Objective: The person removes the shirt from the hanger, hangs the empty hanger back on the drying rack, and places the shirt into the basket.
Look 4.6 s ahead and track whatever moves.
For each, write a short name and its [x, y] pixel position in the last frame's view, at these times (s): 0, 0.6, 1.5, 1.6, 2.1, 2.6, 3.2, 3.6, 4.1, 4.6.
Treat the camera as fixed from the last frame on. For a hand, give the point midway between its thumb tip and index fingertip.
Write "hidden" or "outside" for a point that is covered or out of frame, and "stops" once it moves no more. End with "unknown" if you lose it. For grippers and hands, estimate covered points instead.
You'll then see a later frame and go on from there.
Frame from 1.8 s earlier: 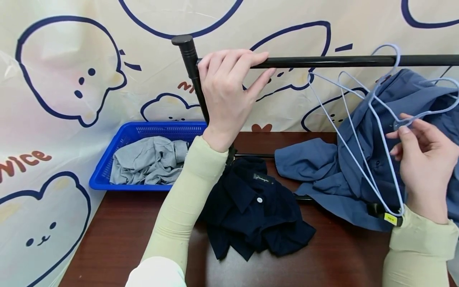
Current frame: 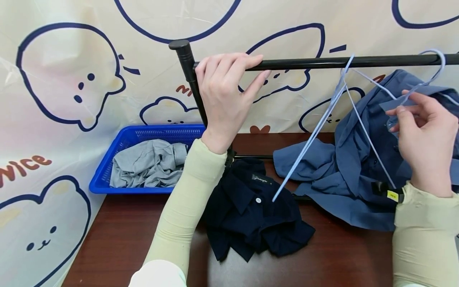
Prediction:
light blue wire hanger: [391, 124] [382, 125] stops
light blue wire hanger: [321, 124] [321, 124] [314, 125] [314, 126] [332, 126] [344, 127] [341, 129] stops
right hand: [400, 98] [410, 95] [307, 106] [307, 107] [328, 102] [350, 96] [322, 145] [290, 176] [276, 197] [265, 209]

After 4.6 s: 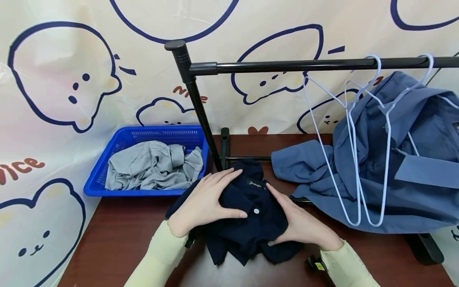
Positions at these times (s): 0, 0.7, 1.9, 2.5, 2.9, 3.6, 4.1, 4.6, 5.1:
dark navy shirt: [247, 215] [246, 205] [239, 210] [220, 191] [170, 159] [154, 152] [157, 159] stops
left hand: [239, 191] [234, 198] [228, 202] [207, 187] [147, 155] [135, 146] [140, 155] [138, 152] [150, 155]
right hand: [263, 211] [274, 174] [242, 192] [227, 186] [181, 166] [171, 154] [167, 168] unknown

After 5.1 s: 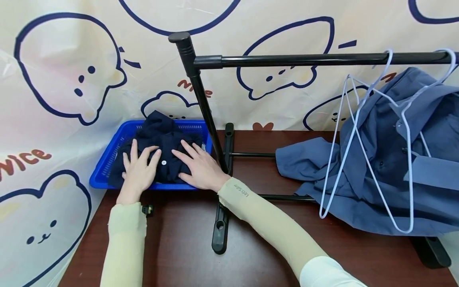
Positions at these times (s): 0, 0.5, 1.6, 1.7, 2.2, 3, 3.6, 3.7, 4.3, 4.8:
dark navy shirt: [160, 153] [161, 154] [161, 154] [162, 154] [163, 154] [136, 157] stops
left hand: [154, 150] [150, 154] [156, 154] [156, 154] [156, 151] [148, 123] [194, 89] [212, 87] [274, 65] [274, 60]
right hand: [171, 163] [171, 172] [176, 173] [177, 173] [191, 179] [254, 174] [267, 172] [271, 171] [292, 164] [325, 156]

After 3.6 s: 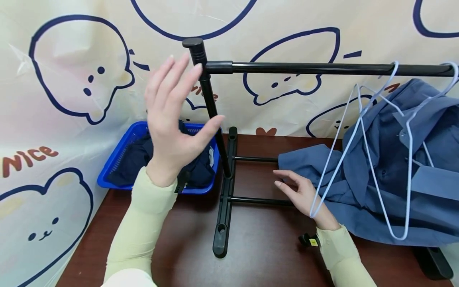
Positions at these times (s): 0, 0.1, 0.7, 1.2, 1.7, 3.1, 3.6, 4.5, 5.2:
slate blue collared shirt: [395, 170] [395, 170] [395, 170] [395, 170] [395, 170] [395, 170] [395, 168] [396, 166] [397, 161]
light blue wire hanger: [428, 155] [428, 155] [428, 155] [428, 155] [428, 155] [428, 155] [425, 154] [420, 152] [424, 146]
left hand: [207, 93] [225, 91] [284, 71] [284, 67] [282, 61] [281, 62] unknown
right hand: [271, 177] [274, 176] [296, 169] [329, 162] [369, 161] unknown

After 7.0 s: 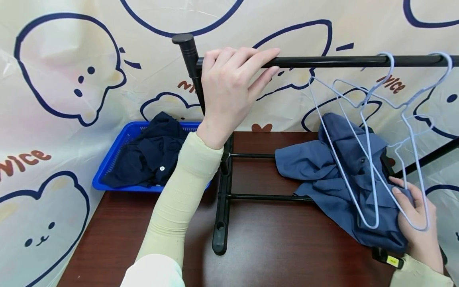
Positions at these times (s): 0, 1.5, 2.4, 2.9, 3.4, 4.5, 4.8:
slate blue collared shirt: [351, 179] [319, 175] [290, 183] [293, 190] [289, 188] [252, 193] [252, 191]
light blue wire hanger: [403, 171] [347, 164] [297, 170] [304, 174] [304, 177] [258, 184] [260, 181]
left hand: [274, 57] [265, 93] [256, 152] [261, 170] [258, 180] [225, 174] [235, 180]
right hand: [392, 182] [337, 171] [301, 185] [313, 185] [314, 183] [272, 186] [277, 183]

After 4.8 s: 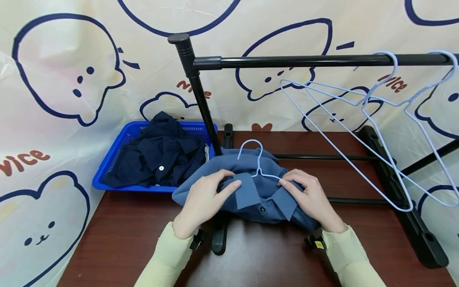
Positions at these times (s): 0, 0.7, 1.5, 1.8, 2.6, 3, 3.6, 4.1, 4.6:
light blue wire hanger: [257, 182] [245, 174] [242, 172] [241, 172] [234, 167] [232, 166] [230, 164] [232, 160] [236, 167]
left hand: [233, 180] [222, 168] [230, 166] [231, 166] [221, 159] [222, 161] [220, 159] [219, 157] [226, 163]
right hand: [276, 183] [293, 177] [289, 178] [289, 178] [307, 173] [311, 169] [302, 172] [265, 169] unknown

